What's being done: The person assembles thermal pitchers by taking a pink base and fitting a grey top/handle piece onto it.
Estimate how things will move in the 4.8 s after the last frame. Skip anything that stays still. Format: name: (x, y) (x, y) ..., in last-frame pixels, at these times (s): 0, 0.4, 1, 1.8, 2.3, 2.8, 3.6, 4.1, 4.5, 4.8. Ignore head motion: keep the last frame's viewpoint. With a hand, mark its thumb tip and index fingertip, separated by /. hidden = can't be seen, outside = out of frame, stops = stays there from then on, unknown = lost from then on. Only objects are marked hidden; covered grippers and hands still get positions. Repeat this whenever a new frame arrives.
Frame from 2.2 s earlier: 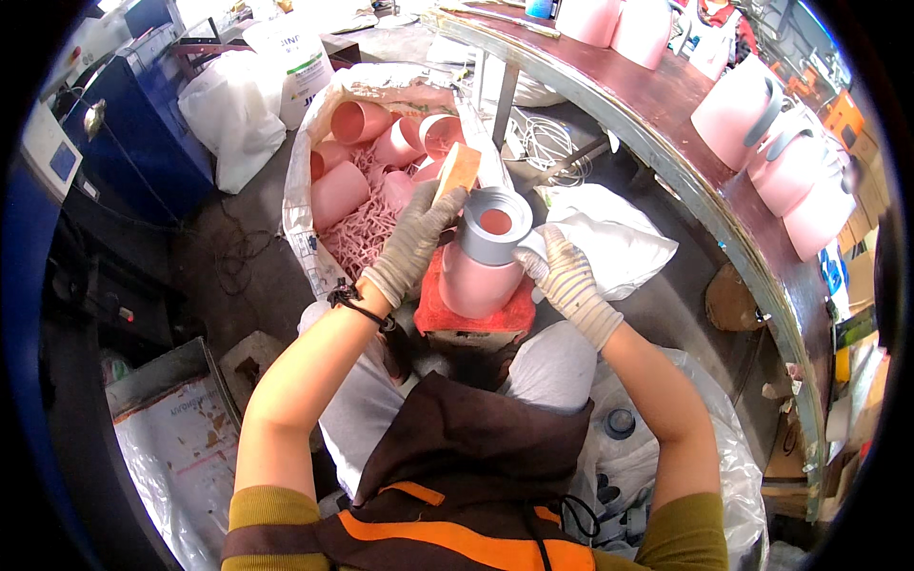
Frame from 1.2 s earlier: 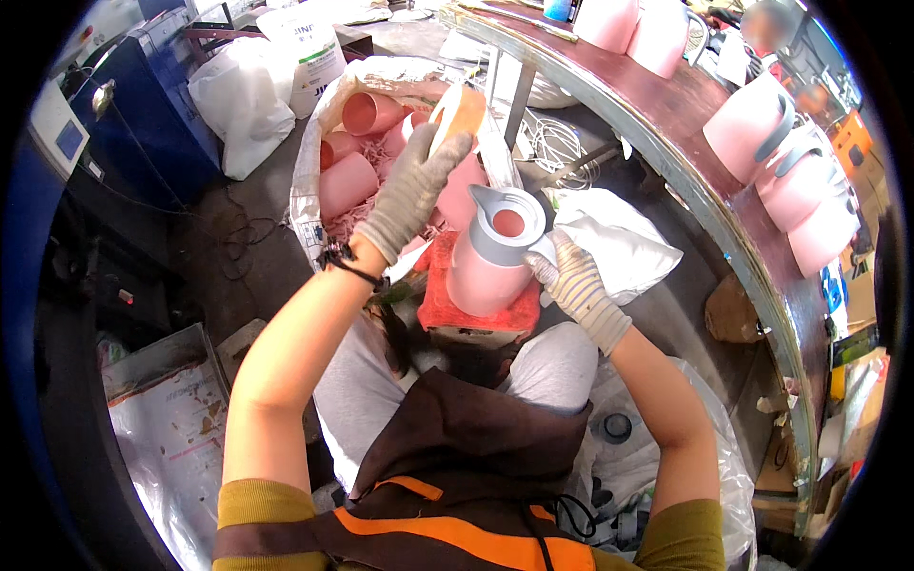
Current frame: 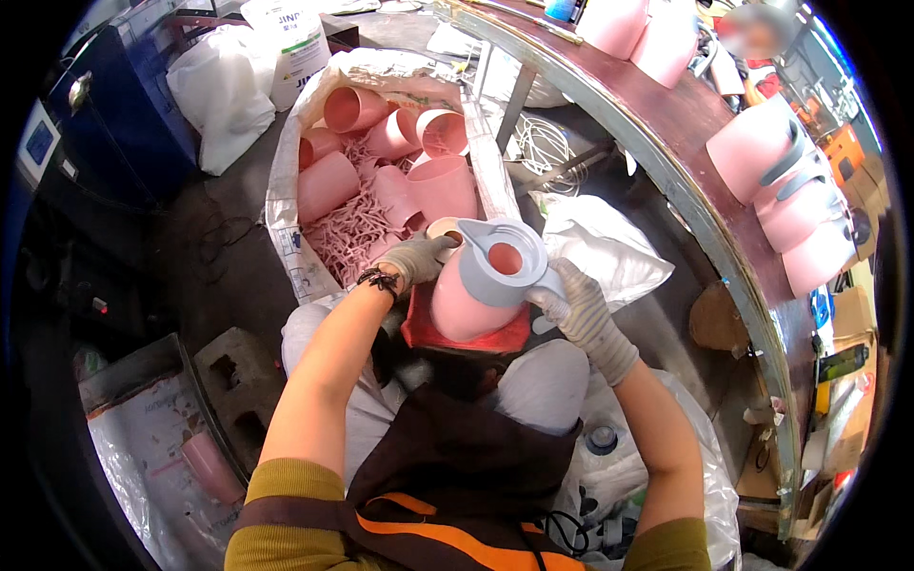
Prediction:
pink pitcher base: (468, 303) (483, 290) (474, 442) (476, 435) (477, 443) (473, 454) (476, 458) (474, 466) stops
grey pitcher top with handle: (504, 263) (563, 246) (521, 347) (501, 348) (500, 354) (496, 370) (495, 379) (496, 391) (499, 397) (503, 396)
left hand: (456, 265)/(456, 241) (458, 227)/(460, 217) (472, 371)/(493, 371) (463, 351)/(492, 355) (469, 347)/(494, 353) (455, 334)/(498, 352) (459, 350)/(502, 361) (476, 403)/(498, 380) (487, 415)/(500, 384) (485, 416)/(506, 382)
right hand: (531, 293)/(541, 283) (575, 277)/(559, 263) (565, 363)/(544, 371) (547, 348)/(542, 366) (544, 349)/(539, 367) (537, 363)/(525, 369) (532, 377)/(527, 383) (535, 391)/(529, 390) (537, 399)/(529, 391) (542, 395)/(532, 393)

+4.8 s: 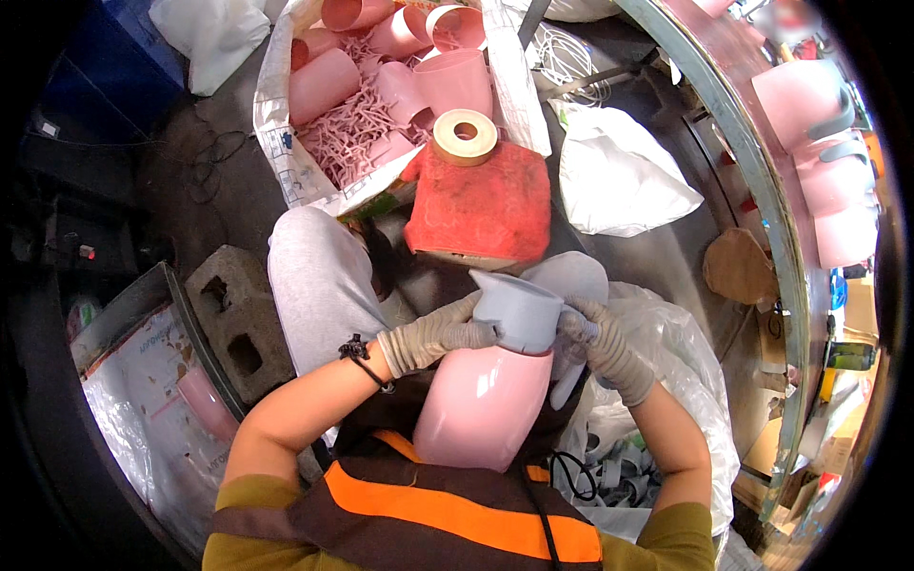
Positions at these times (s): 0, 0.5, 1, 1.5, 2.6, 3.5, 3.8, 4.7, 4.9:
cream ring-shaped roll: (464, 136) (464, 136) (464, 136) (464, 136) (464, 136) (464, 136) (458, 127) (482, 125) (449, 79)
pink pitcher base: (481, 405) (482, 398) (482, 402) (478, 408) (476, 409) (490, 316) (482, 215) (495, 216) (489, 219)
grey pitcher top with handle: (518, 314) (525, 301) (520, 309) (518, 319) (526, 335) (601, 297) (544, 185) (540, 167) (525, 161)
left hand: (498, 339)/(521, 297) (486, 302)/(521, 293) (483, 305)/(519, 296) (501, 329)/(518, 303) (432, 392)/(428, 421) (471, 220)/(477, 258) (449, 124)/(479, 135) (495, 142)/(487, 126) (472, 86)/(450, 70)
right hand: (564, 316)/(549, 313) (573, 299)/(557, 315) (567, 307)/(553, 317) (561, 325)/(551, 315) (550, 386)/(546, 343) (595, 368)/(642, 295) (562, 235)/(588, 186) (586, 203)/(586, 190) (578, 192)/(572, 178)

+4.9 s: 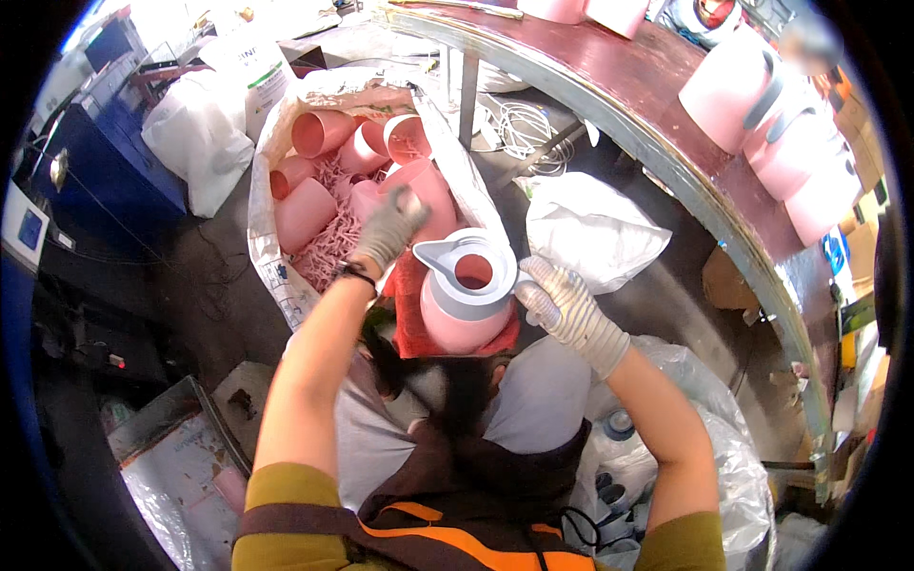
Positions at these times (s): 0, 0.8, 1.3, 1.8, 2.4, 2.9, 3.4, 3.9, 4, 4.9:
cream ring-shaped roll: (407, 204) (514, 190) (470, 252) (449, 282) (445, 299) stops
pink pitcher base: (461, 318) (461, 318) (461, 318) (723, 223) (706, 86) hidden hidden hidden hidden hidden
grey pitcher top with handle: (471, 274) (472, 280) (511, 287) (793, 153) (737, 65) hidden hidden hidden hidden hidden
pink pitcher base: (231, 488) hidden hidden hidden hidden (235, 484) (193, 452) (313, 369) (300, 421) (373, 535)
left hand: (428, 205)/(410, 191) (532, 219)/(523, 158) (513, 275)/(504, 220) (459, 294)/(451, 264) (213, 359)/(202, 351) (260, 473)/(247, 470) (199, 456)/(188, 462) (211, 389)/(205, 354) (195, 377)/(226, 347) (335, 513)/(319, 505)
right hand: (521, 290)/(518, 277) (515, 298)/(515, 265) (517, 294)/(516, 261) (825, 222)/(825, 183) (709, 72)/(734, 51) (536, 243)/(533, 201) (414, 359)/(406, 331) (369, 395)/(366, 364) (385, 410)/(369, 384) (410, 528)/(381, 528)

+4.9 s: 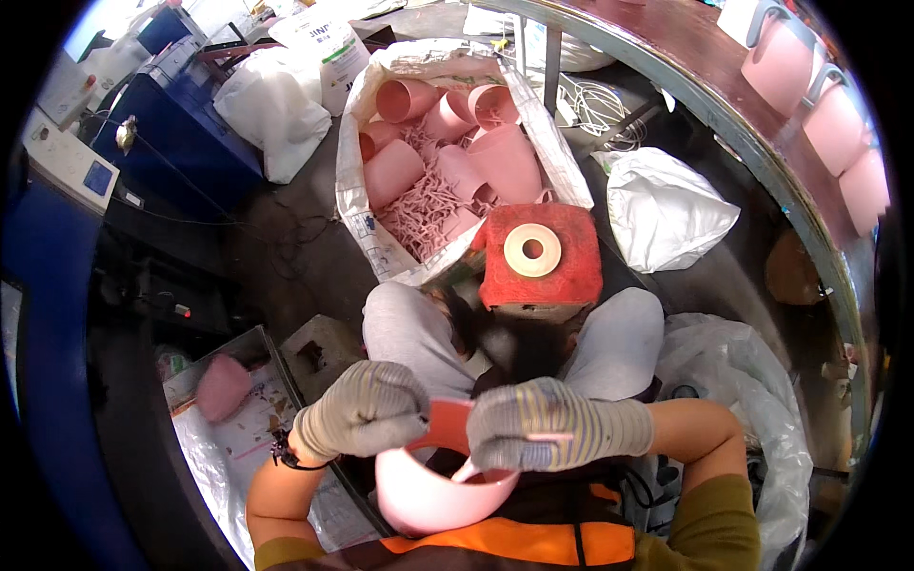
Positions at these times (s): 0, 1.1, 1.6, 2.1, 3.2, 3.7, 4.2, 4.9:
pink pitcher base: (446, 474) (523, 414) (542, 413) (569, 425) (552, 429) (553, 429) (553, 428) (547, 443)
grey pitcher top with handle: hidden hidden hidden (716, 416) (594, 329) (589, 340) (589, 350) (585, 365)
left hand: (419, 434)/(400, 429) (495, 342)/(493, 346) (572, 322)/(556, 346) (620, 358)/(626, 342) (546, 352)/(575, 335) (535, 319)/(573, 326) (550, 337)/(578, 333) (572, 379)/(580, 350)
right hand: (495, 455)/(467, 452) (703, 293)/(684, 279) (642, 493)/(643, 494) (741, 396)/(738, 385) (651, 334)/(635, 327) (645, 338)/(634, 327) (638, 356)/(632, 340) (626, 382)/(626, 364)

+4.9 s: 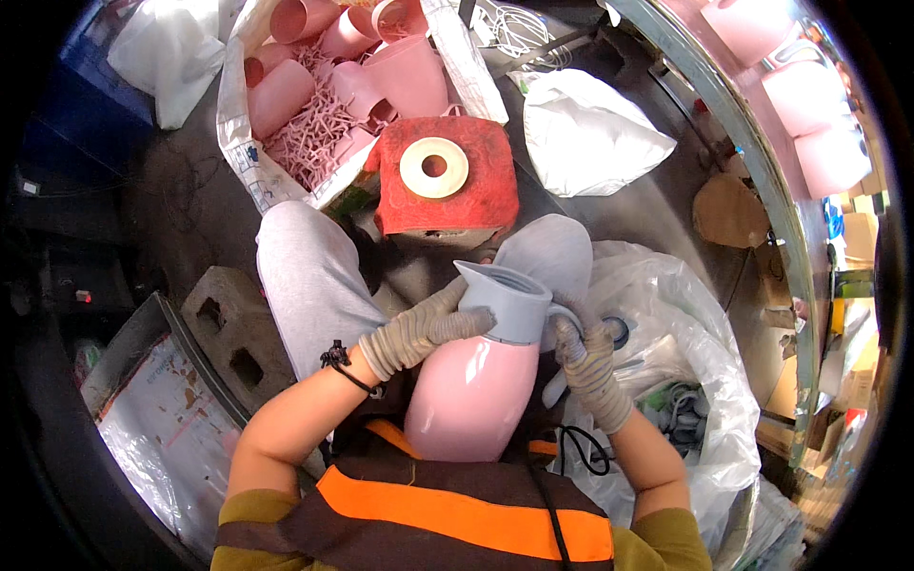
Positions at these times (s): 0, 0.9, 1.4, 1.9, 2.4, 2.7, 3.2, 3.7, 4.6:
cream ring-shaped roll: (433, 167) (396, 357) (424, 349) (426, 376) (405, 107) (416, 119) (441, 84) (487, 27) (430, 163)
pink pitcher base: (471, 395) (474, 387) (489, 402) (479, 419) (465, 155) (457, 167) (449, 166) (495, 178) hidden
grey pitcher top with handle: (507, 303) (513, 297) (555, 341) (568, 377) (526, 83) (485, 120) (473, 111) (509, 108) hidden
left hand: (494, 323)/(500, 285) (384, 349)/(402, 351) (429, 337)/(441, 354) (434, 369)/(440, 383) (408, 97)/(435, 115) (411, 142)/(421, 122) outside (505, 58)/(466, 30) (227, 385)/(212, 385)
right hand: (557, 322)/(555, 300) (546, 351)/(558, 292) (566, 415)/(611, 339) (570, 445)/(606, 377) (534, 162)/(586, 100) (508, 179)/(535, 125) (511, 153)/(530, 127) (546, 147)/(562, 122) (634, 37)/outside

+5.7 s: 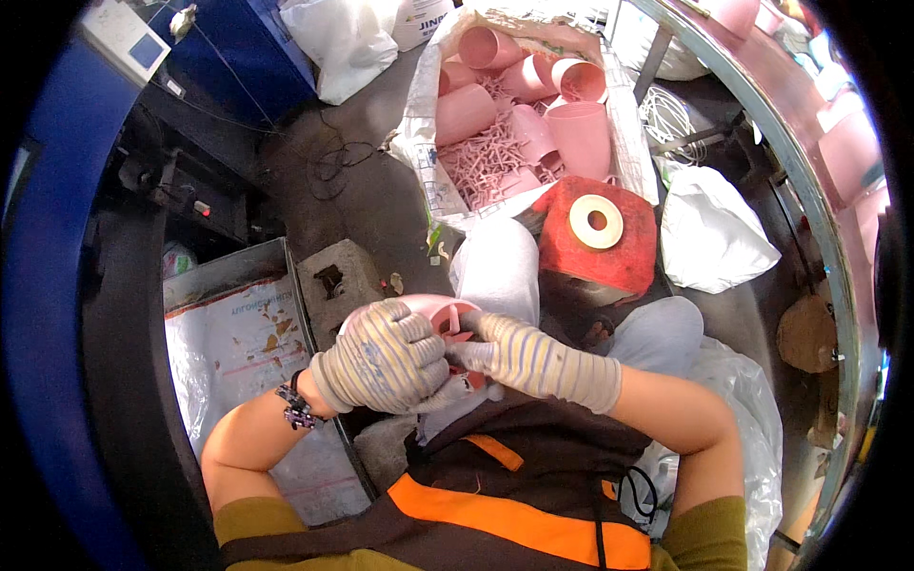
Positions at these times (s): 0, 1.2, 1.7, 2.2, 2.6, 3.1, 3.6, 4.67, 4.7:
pink pitcher base: (436, 325) (524, 374) (518, 365) (540, 379) (543, 389) (581, 401) (576, 399) (565, 392) (567, 391)
grey pitcher top with handle: hidden hidden hidden hidden (666, 407) (681, 340) (636, 316) (665, 306) (650, 306)
left hand: (448, 382)/(428, 370) (564, 305)/(558, 319) (602, 326)/(606, 322) (606, 317)/(605, 310) (610, 334)/(618, 329) (624, 293)/(639, 317) (597, 290)/(615, 302) (594, 278)/(619, 303) (591, 272)/(620, 296)
right hand: (450, 361)/(452, 338) (728, 381)/(721, 376) (663, 448)/(669, 447) (641, 403)/(638, 408) (671, 442)/(674, 438) (732, 372)/(720, 346) (702, 360)/(682, 329) (720, 333)/(703, 313) (712, 330)/(693, 313)

